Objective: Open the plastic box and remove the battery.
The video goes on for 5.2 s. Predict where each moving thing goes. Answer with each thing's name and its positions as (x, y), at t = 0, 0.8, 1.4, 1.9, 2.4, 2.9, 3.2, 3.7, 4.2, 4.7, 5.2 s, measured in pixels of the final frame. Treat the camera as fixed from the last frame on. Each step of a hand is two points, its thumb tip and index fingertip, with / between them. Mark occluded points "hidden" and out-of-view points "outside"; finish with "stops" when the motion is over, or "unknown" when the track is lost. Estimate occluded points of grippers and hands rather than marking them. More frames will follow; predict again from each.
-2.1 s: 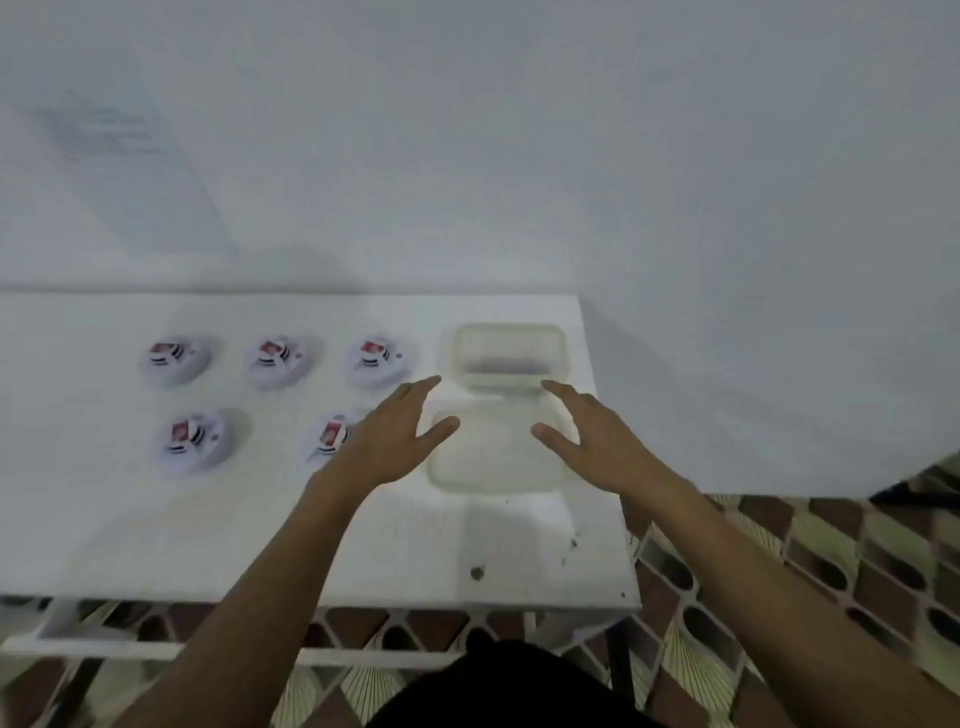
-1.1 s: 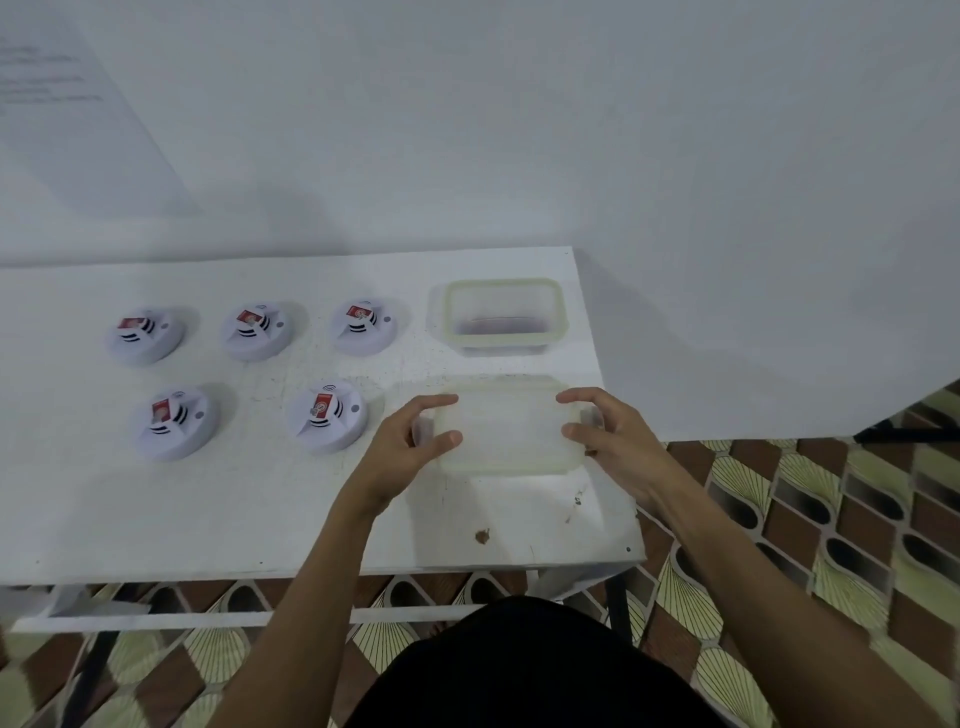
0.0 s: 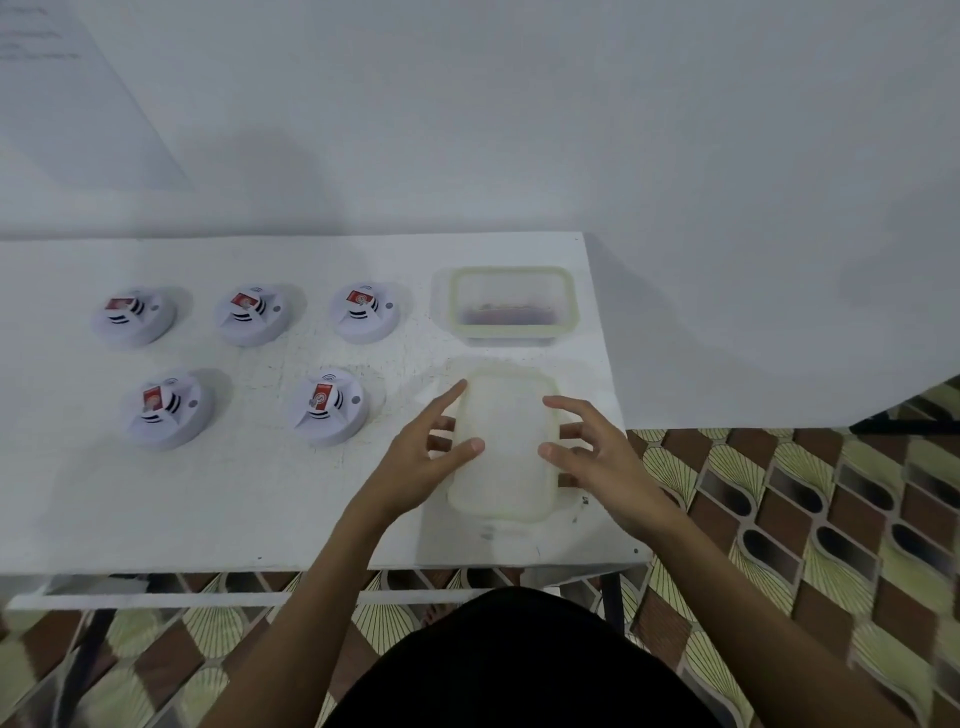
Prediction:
translucent green-rimmed lid: (504, 444) (505, 448) (505, 370) (525, 244) (510, 208) (503, 244) stops
clear plastic box: (504, 456) (505, 459) (509, 457) (509, 457) (509, 457) (509, 457) (509, 457) (509, 457) (509, 457) (514, 424) (518, 416)
left hand: (483, 434)/(465, 378) (482, 443)/(460, 382) (454, 353)/(458, 291) (457, 272)/(454, 217) (453, 221)/(458, 186) (473, 259)/(460, 230) (470, 259)/(457, 228) (467, 263)/(470, 243) (511, 384)/(532, 375) (450, 410)/(464, 385) (453, 402)/(454, 363)
right hand: (540, 444)/(543, 399) (536, 443)/(540, 398) (547, 332)/(573, 248) (568, 246)/(580, 197) (539, 218)/(565, 183) (534, 252)/(546, 230) (536, 251)/(548, 228) (572, 268)/(579, 233) (523, 492)/(538, 415) (583, 410)/(570, 380) (581, 387)/(575, 356)

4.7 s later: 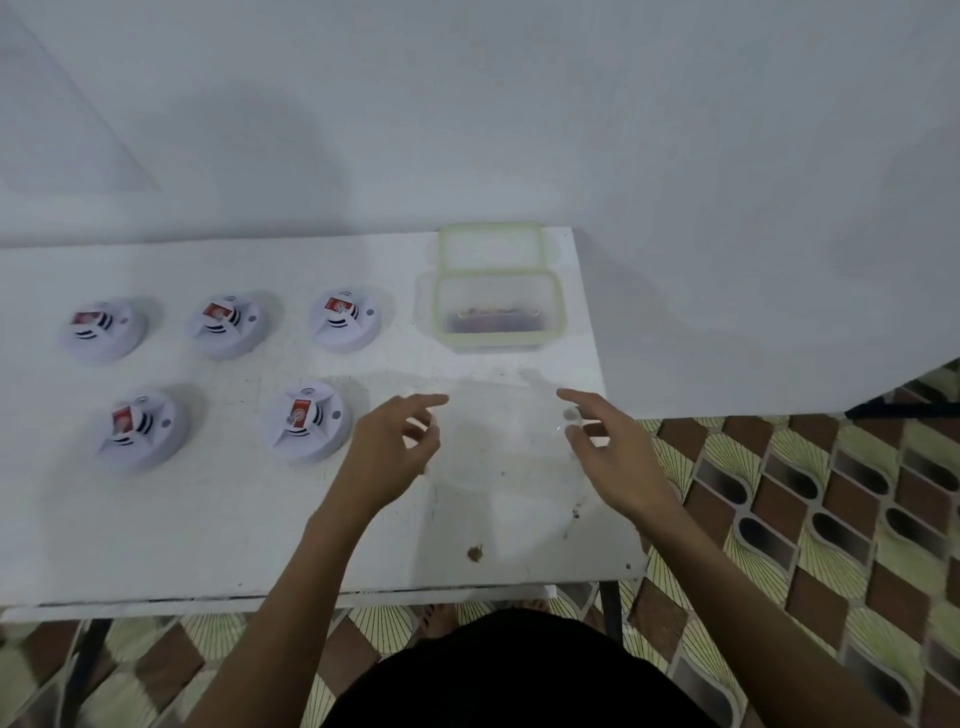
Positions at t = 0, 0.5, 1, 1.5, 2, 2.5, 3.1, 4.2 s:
left hand: (434, 426)/(448, 399) (435, 420)/(436, 378) (448, 301)/(435, 276) (447, 308)/(439, 281) (458, 290)/(424, 261) (466, 302)/(457, 270) (467, 303)/(460, 272) (457, 319)/(430, 276)
right hand: (572, 422)/(558, 392) (570, 399)/(563, 366) (553, 293)/(545, 271) (549, 301)/(543, 276) (534, 292)/(530, 269) (531, 304)/(537, 271) (529, 308)/(529, 279) (536, 294)/(548, 253)

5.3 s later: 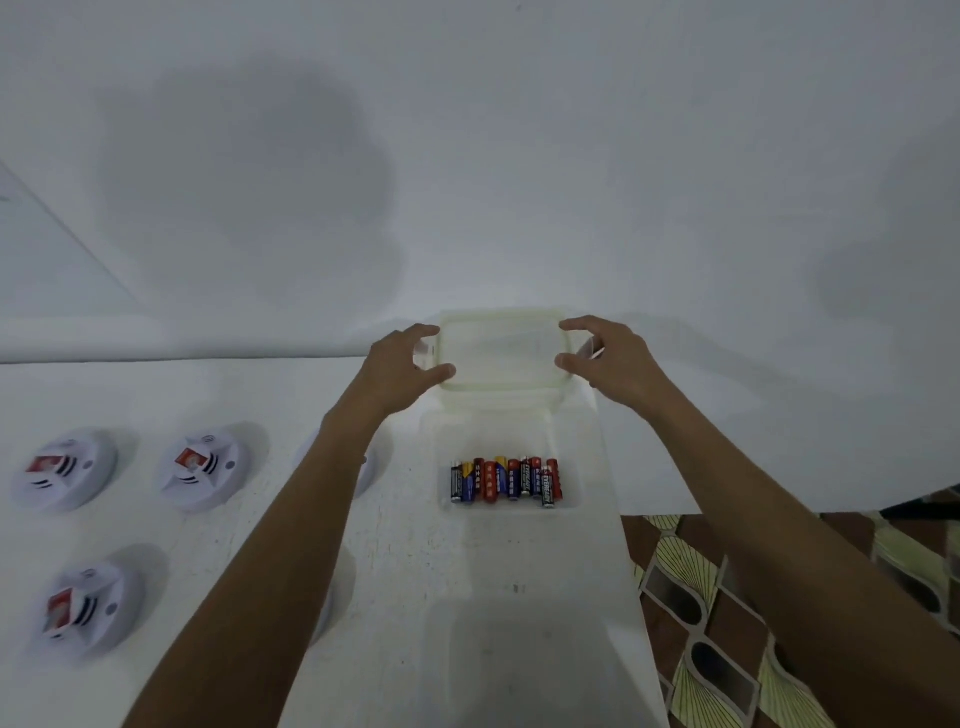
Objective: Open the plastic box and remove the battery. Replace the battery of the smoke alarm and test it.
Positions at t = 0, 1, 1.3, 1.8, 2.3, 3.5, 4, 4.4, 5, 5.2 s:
translucent green-rimmed lid: (502, 351) (499, 381) stops
round white smoke alarm: (305, 603) (305, 603) (305, 603) (305, 603) (276, 615) (201, 642) (208, 616) (200, 611) (172, 584) (168, 579)
white plastic mounting plate: hidden hidden hidden hidden hidden (329, 546) (333, 531) (330, 527) (384, 508) (409, 524)
left hand: (454, 366)/(437, 327) (448, 402)/(439, 371) (417, 474)/(412, 435) (272, 653)/(278, 551) (284, 676)/(291, 553) outside/(176, 571) (214, 694)/(189, 553) (204, 690)/(179, 570) (181, 665)/(156, 520) (169, 658)/(159, 514)
right hand: (557, 355)/(560, 325) (548, 386)/(550, 356) (507, 445)/(505, 414) (303, 600)/(307, 562) (321, 617)/(300, 591) (195, 663)/(241, 580) (156, 664)/(242, 542) (151, 656)/(249, 547) (240, 590)/(249, 546) (312, 572)/(301, 559)

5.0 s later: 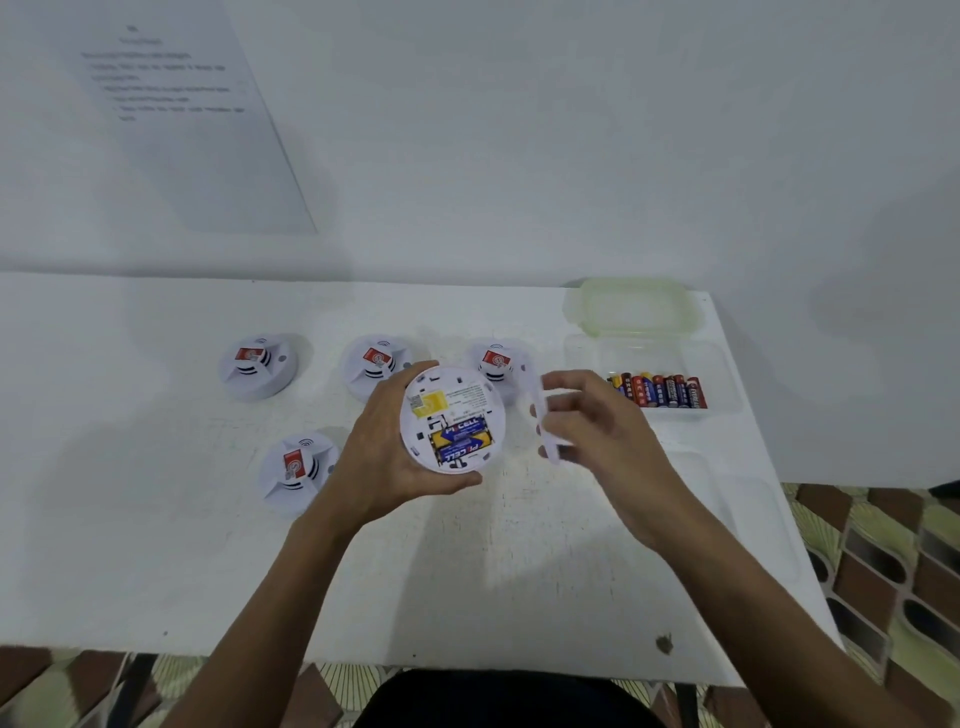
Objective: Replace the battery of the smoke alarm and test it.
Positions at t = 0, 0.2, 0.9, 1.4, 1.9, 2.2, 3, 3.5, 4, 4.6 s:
round white smoke alarm: (453, 419) (439, 420) (464, 426) (473, 431) (482, 429) (490, 433) (531, 465) (534, 473) stops
white plastic mounting plate: (542, 411) (552, 432) (525, 495) (522, 507) stops
blue and yellow battery: (465, 447) (450, 448) (473, 454) (484, 462) (493, 458) (507, 461) (644, 536) (632, 540) stops
blue and yellow battery: (459, 432) (446, 433) (469, 439) (481, 446) (492, 446) (497, 450) (555, 484) (560, 493) stops
left hand: (480, 473)/(443, 365) (465, 470)/(427, 369) (488, 482)/(457, 369) (505, 482)/(465, 374) (517, 476)/(472, 370) (524, 493)/(485, 379) (588, 523)/(529, 411) (596, 526)/(556, 419) (584, 523)/(559, 431) (574, 526)/(542, 423)
right hand: (534, 414)/(531, 385) (560, 421)/(540, 415) (533, 447)/(540, 447) (495, 456)/(511, 452) (500, 448)/(518, 439) (515, 447)/(531, 451) (648, 517)/(652, 517) (647, 496)/(635, 495) (536, 504)/(525, 492) (541, 500)/(527, 499)

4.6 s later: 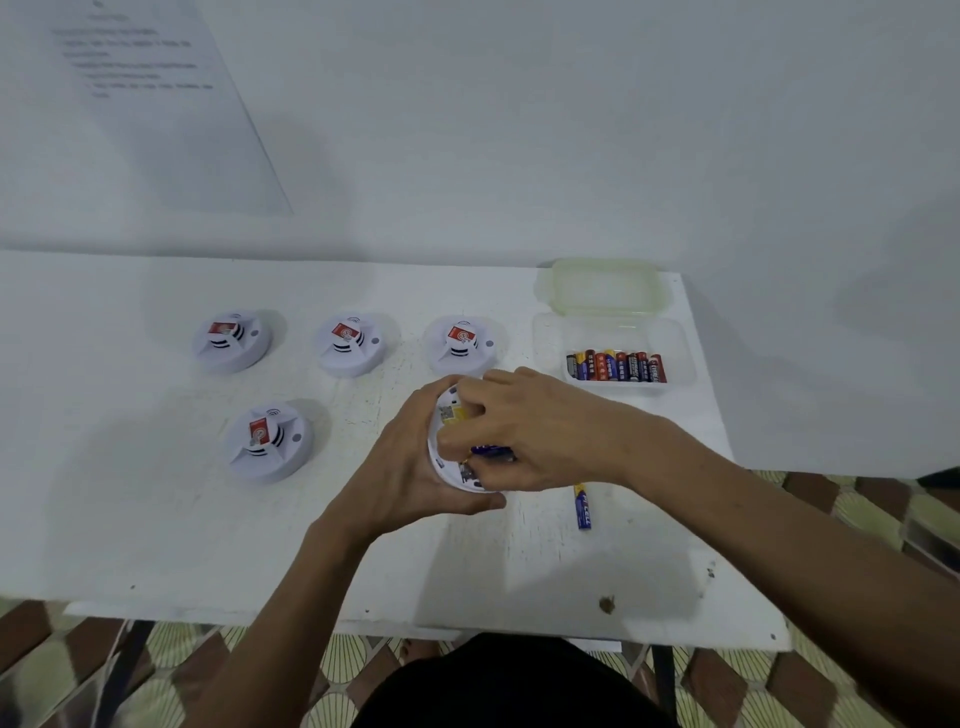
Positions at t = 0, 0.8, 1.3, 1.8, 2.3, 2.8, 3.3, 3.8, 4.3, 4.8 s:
round white smoke alarm: (473, 438) (491, 413) (509, 410) (503, 398) (490, 395) (488, 387) (492, 383) (493, 384) (490, 366) (478, 377)
blue and yellow battery: (487, 450) (614, 487) (597, 504) stops
black and silver battery: (571, 365) (571, 365) (571, 365) (571, 365) (573, 360) (565, 337) (509, 387) (495, 397) (490, 384) (486, 386)
left hand: (502, 481)/(481, 387) (519, 473)/(489, 358) (537, 465)/(498, 354) (529, 455)/(498, 343) (518, 450)/(481, 342) (516, 439)/(483, 331) (520, 425)/(487, 322) (519, 431)/(488, 327) (523, 412)/(490, 305) (505, 432)/(470, 324)
right hand: (472, 457)/(462, 457) (609, 476)/(615, 469) (624, 482)/(601, 482) (593, 357)/(587, 347) (576, 376)/(574, 354) (571, 339)/(572, 317) (514, 381)/(497, 370) (510, 401)/(476, 390) (511, 381)/(478, 372) (587, 355)/(582, 339)

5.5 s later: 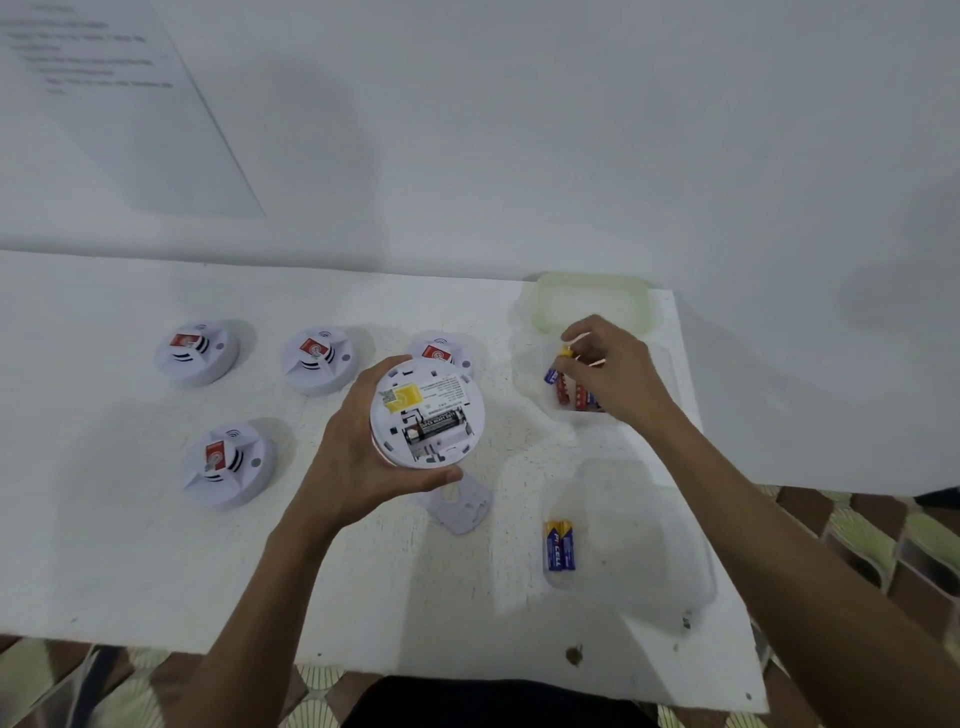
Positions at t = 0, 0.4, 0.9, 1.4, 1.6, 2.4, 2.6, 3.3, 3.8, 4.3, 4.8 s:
round white smoke alarm: (427, 414) (434, 405) (427, 398) (407, 392) (380, 403) (320, 427) (317, 432) (352, 456) (368, 457) (377, 452) (378, 440)
white plastic mounting plate: (458, 500) (458, 500) (458, 500) (458, 500) (458, 500) (436, 469) (432, 450) (387, 441) (379, 448) (376, 453) (379, 443)
black and silver battery: (435, 425) (442, 417) (437, 412) (417, 405) (389, 415) (329, 438) (327, 444) (341, 477) hidden hidden hidden
blue and yellow battery: (558, 366) (479, 419) (446, 427) (423, 421) (397, 430) (334, 455) (332, 460) (349, 493) hidden hidden hidden
left hand: (458, 473)/(416, 356) (467, 457)/(420, 344) (462, 445)/(416, 342) (441, 437)/(382, 333) (416, 448)/(361, 345) (347, 483)/(309, 368) (345, 488)/(308, 371) (383, 506)/(353, 395) (398, 502)/(373, 393) (400, 484)/(368, 387) (406, 495)/(378, 382)
right hand: (559, 361)/(567, 347) (485, 417)/(500, 406) (465, 428)/(471, 413) (459, 412)/(444, 400) (462, 417)/(450, 383) (438, 473)/(445, 479) (407, 440)/(407, 446) (357, 464)/(384, 399) (346, 478)/(378, 422) (336, 467)/(371, 408) (386, 423)/(380, 415)

